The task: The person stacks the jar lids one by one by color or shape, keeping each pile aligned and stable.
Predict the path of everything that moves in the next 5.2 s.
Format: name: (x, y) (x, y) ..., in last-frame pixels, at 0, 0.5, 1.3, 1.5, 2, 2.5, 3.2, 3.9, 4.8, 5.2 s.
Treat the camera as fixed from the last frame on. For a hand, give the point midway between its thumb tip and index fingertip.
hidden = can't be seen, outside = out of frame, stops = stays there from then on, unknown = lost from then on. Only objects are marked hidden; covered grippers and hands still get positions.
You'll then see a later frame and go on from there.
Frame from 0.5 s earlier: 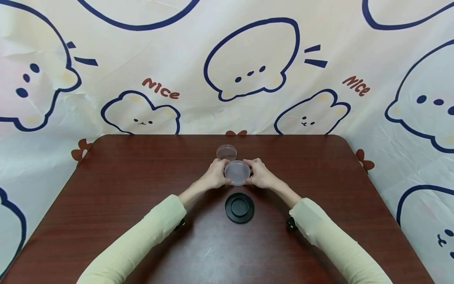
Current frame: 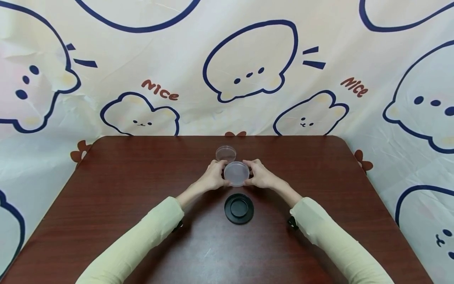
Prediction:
small clear plastic lid: (226, 154) (226, 154) (226, 154) (226, 154) (225, 154) (225, 154) (226, 153) (231, 154) (235, 165) (236, 170)
left hand: (226, 172) (216, 166) (211, 152) (212, 152) (216, 153) (217, 154) (218, 154) (222, 155) (226, 165) (228, 168)
right hand: (239, 172) (239, 166) (229, 150) (228, 151) (225, 152) (224, 152) (225, 151) (229, 152) (234, 162) (236, 167)

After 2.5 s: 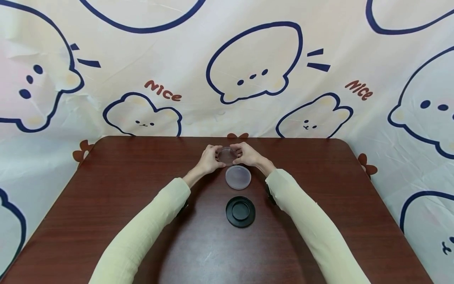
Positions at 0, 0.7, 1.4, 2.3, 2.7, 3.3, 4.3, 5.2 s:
small clear plastic lid: (227, 155) (228, 154) (233, 156) (237, 166) (238, 172) (238, 175) stops
left hand: (220, 156) (220, 155) (224, 157) (229, 166) (230, 170) (230, 173) (230, 172) (225, 165)
right hand: (227, 154) (227, 153) (232, 154) (237, 164) (238, 169) (237, 172) (238, 173) (247, 172)

